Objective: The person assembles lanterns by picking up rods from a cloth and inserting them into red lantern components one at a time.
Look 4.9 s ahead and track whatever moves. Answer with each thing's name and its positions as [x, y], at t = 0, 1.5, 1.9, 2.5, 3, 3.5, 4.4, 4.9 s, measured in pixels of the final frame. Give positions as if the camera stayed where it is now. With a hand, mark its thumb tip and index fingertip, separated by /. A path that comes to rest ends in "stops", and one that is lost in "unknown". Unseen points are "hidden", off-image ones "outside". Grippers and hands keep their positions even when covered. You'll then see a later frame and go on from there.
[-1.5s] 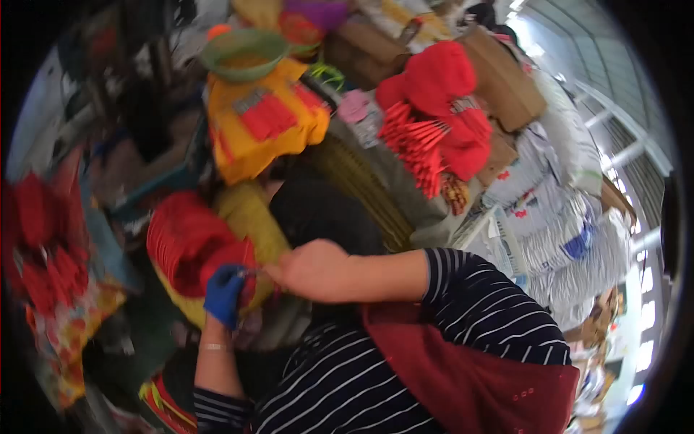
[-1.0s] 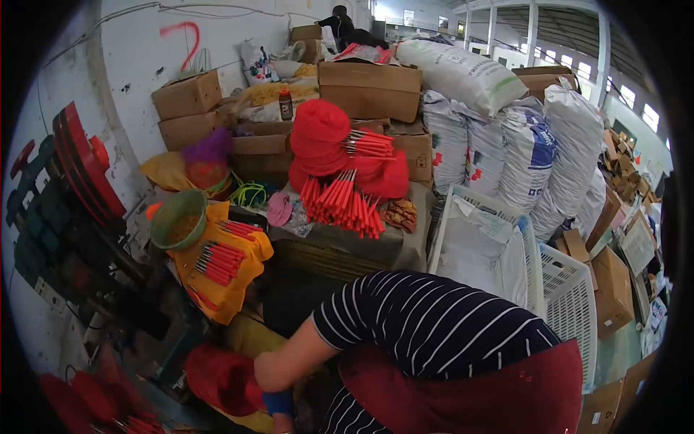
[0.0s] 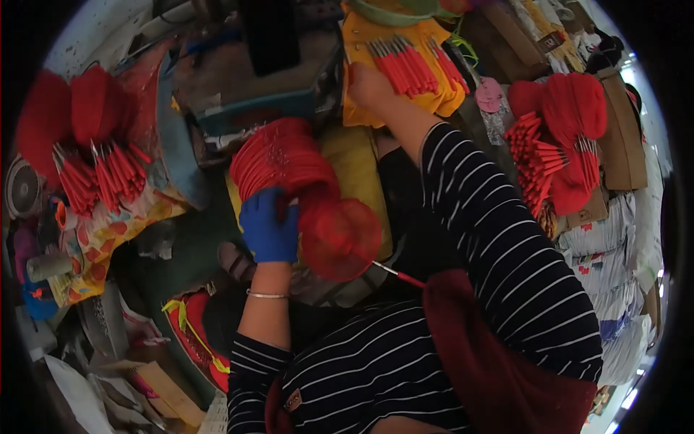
red-handled metal rod: hidden [382, 235] [392, 246] [412, 275] [412, 275] [412, 275] hidden hidden
red-handled metal rod: hidden hidden hidden hidden [389, 97] [380, 231] [363, 243] [410, 276]
red mesh hoop: hidden [336, 255] [334, 241] [335, 233] hidden hidden hidden hidden
red mesh hoop: hidden hidden hidden hidden [312, 228] [330, 251] [332, 243] [326, 242]
left hand: [291, 201]/[282, 191] [343, 237]/[350, 229] [353, 252]/[355, 230] [291, 205]/[287, 191] [306, 210]/[300, 199] [313, 230]/[321, 220] [359, 252]/[357, 230] [298, 203]/[288, 197]
right hand: [349, 83]/[354, 68] [406, 269]/[389, 252] [399, 280]/[385, 260] [384, 70]/[388, 68] [387, 110]/[379, 96] [384, 254]/[376, 247] [383, 269]/[373, 255] [400, 75]/[401, 71]

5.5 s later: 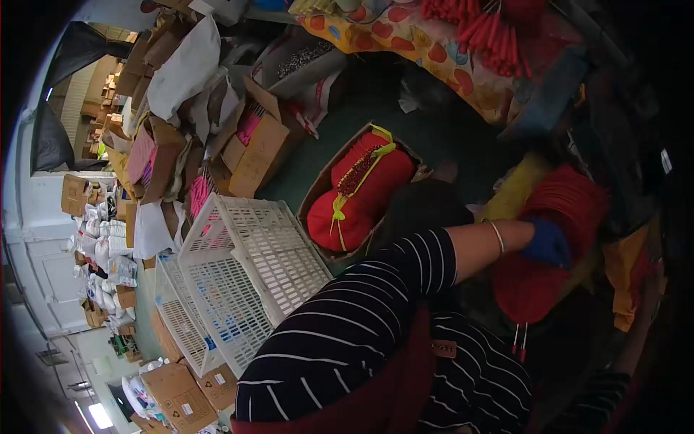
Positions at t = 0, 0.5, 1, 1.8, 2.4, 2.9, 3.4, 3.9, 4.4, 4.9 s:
red-handled metal rod: hidden [573, 304] [567, 314] [536, 364] hidden hidden hidden hidden hidden hidden
red-handled metal rod: hidden hidden hidden hidden hidden [574, 322] [557, 325] [561, 317] [569, 326] [552, 325]
red mesh hoop: [537, 266] [552, 283] [547, 286] [550, 294] hidden hidden hidden hidden hidden hidden
red mesh hoop: hidden hidden hidden hidden [557, 275] [543, 286] [540, 285] [542, 280] [539, 284] [536, 284]
left hand: [560, 262]/[568, 263] [562, 258]/[569, 260] [560, 266]/[565, 268] [569, 251]/[586, 239] [566, 271]/[575, 267] [557, 275]/[561, 275] [556, 277]/[558, 278] [543, 301]/[552, 295] [543, 309]/[561, 298] [535, 318]/[554, 306]
right hand: [643, 262]/[644, 255] [566, 323]/[568, 316] [564, 329]/[572, 317] [567, 332]/[577, 309] [639, 259]/[644, 251] [564, 331]/[561, 328] [552, 340]/[555, 329] [552, 343]/[559, 334] [570, 343]/[571, 326] [548, 349]/[553, 337]

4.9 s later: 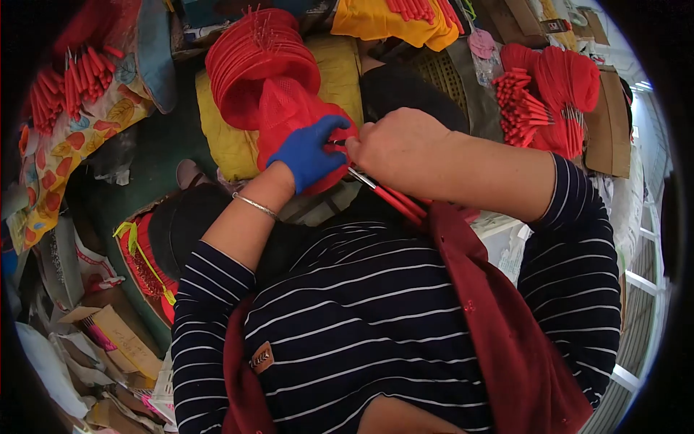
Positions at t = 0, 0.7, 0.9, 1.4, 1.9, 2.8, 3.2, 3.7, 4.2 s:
red-handled metal rod: [352, 143] [388, 172] hidden hidden hidden hidden hidden hidden hidden
red-handled metal rod: hidden hidden hidden [391, 21] [355, 130] [348, 132] [388, 167] hidden hidden
red-handled metal rod: hidden hidden hidden hidden hidden hidden hidden outside [363, 130]
red mesh hoop: hidden hidden hidden [296, 119] [294, 135] [302, 134] [312, 123] hidden hidden
left hand: [344, 154]/[345, 124] [268, 82]/[264, 52] [273, 82]/[270, 65] [293, 103]/[303, 93] [291, 111]/[300, 103] [329, 147]/[332, 117] [273, 80]/[268, 57] [301, 112]/[314, 102] [292, 122]/[304, 114]
right hand: [380, 160]/[371, 146] [399, 13]/[400, 1] outside [384, 45]/[378, 42] [368, 144]/[360, 135] [377, 153]/[350, 135] [387, 5]/outside outside [369, 148]/[364, 149]

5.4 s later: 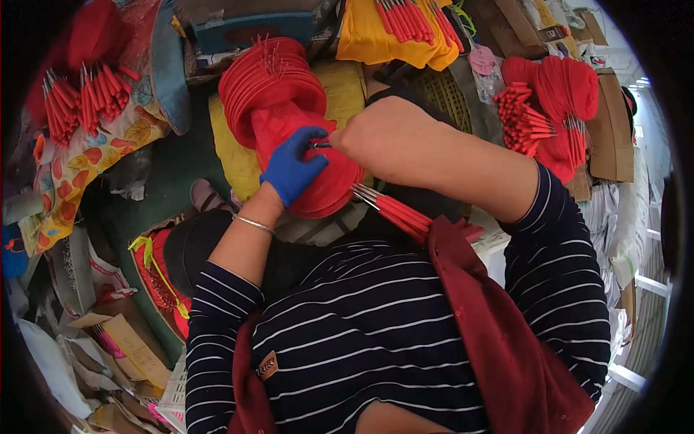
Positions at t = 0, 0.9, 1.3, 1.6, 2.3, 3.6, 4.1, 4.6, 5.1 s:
red-handled metal rod: [334, 144] [354, 158] [387, 191] hidden hidden hidden hidden hidden hidden
red-handled metal rod: hidden hidden hidden hidden [359, 139] [336, 141] [354, 142] [376, 145] [365, 152]
left hand: [326, 158]/[323, 133] [341, 171]/[344, 140] [270, 107]/[264, 81] [275, 110]/[271, 92] [297, 128]/[308, 121] [324, 150]/[324, 127] [328, 143]/[328, 118] [321, 138]/[332, 130] [334, 155]/[343, 140]
right hand: [359, 155]/[356, 142] [374, 174]/[365, 159] [378, 33]/[377, 25] [378, 13]/[377, 0] [368, 152]/[364, 151] [364, 156]/[349, 142] [380, 156]/[354, 139] [406, 158]/[379, 139] [382, 167]/[368, 150]

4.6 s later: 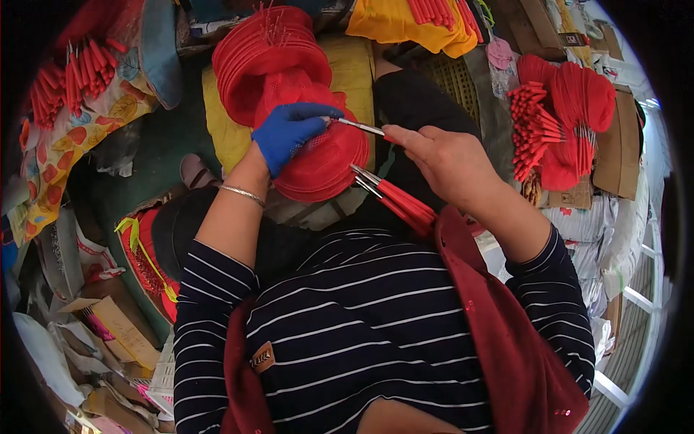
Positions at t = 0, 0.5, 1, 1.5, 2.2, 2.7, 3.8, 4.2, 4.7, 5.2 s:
red-handled metal rod: [385, 133] [373, 140] [354, 148] [385, 176] [385, 176] [385, 176] hidden hidden hidden hidden
red-handled metal rod: hidden hidden hidden hidden [394, 69] [364, 138] [395, 185] hidden hidden hidden
red-handled metal rod: hidden hidden hidden hidden hidden hidden hidden hidden [395, 56] [381, 139]
left hand: [325, 120]/[338, 112] [338, 140]/[349, 124] [332, 145]/[330, 115] [265, 80]/[259, 51] [300, 111]/[308, 103] [296, 114]/[308, 104] [271, 78]/[256, 47] [262, 82]/[262, 57] [293, 91]/[288, 78] [295, 115]/[312, 105]
right hand: [420, 154]/[392, 130] [393, 161]/[378, 141] [365, 166]/[359, 149] [413, 10]/[415, 2] [384, 88]/[381, 85] [371, 152]/[364, 139] [387, 100]/[376, 71] outside [386, 73]/[381, 72] [388, 159]/[383, 152]

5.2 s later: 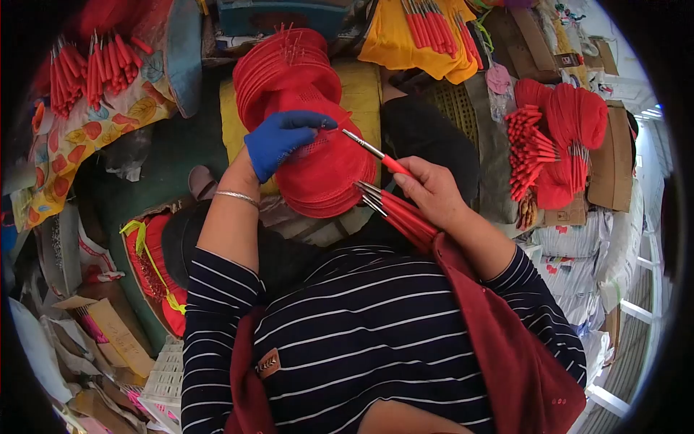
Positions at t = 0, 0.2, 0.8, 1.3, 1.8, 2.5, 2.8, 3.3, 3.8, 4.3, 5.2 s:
red-handled metal rod: [387, 161] [387, 159] [378, 151] [356, 152] [400, 205] [400, 205] [400, 205] hidden hidden hidden hidden
red-handled metal rod: hidden hidden hidden hidden hidden [383, 138] [378, 152] [378, 138] [400, 204] stops
red mesh hoop: [320, 150] [320, 150] [323, 153] [321, 149] [331, 139] hidden hidden hidden hidden hidden hidden
left hand: [315, 132]/[330, 124] [319, 133]/[332, 126] [329, 141]/[337, 136] [343, 164]/[348, 141] [292, 97]/[286, 77] [316, 124]/[325, 119] [316, 122]/[327, 114] [333, 139]/[337, 129] [302, 100]/[301, 68] [296, 98]/[295, 68] [319, 136]/[332, 131]
right hand: [397, 176]/[392, 170] [397, 176]/[394, 168] [404, 175]/[390, 153] [387, 174]/[371, 157] [415, 28]/[417, 23] [389, 149]/[388, 147] [389, 166]/[379, 158] [404, 157]/[388, 138] [404, 159]/[376, 126] [420, 26]/[421, 22] [396, 177]/[390, 170]

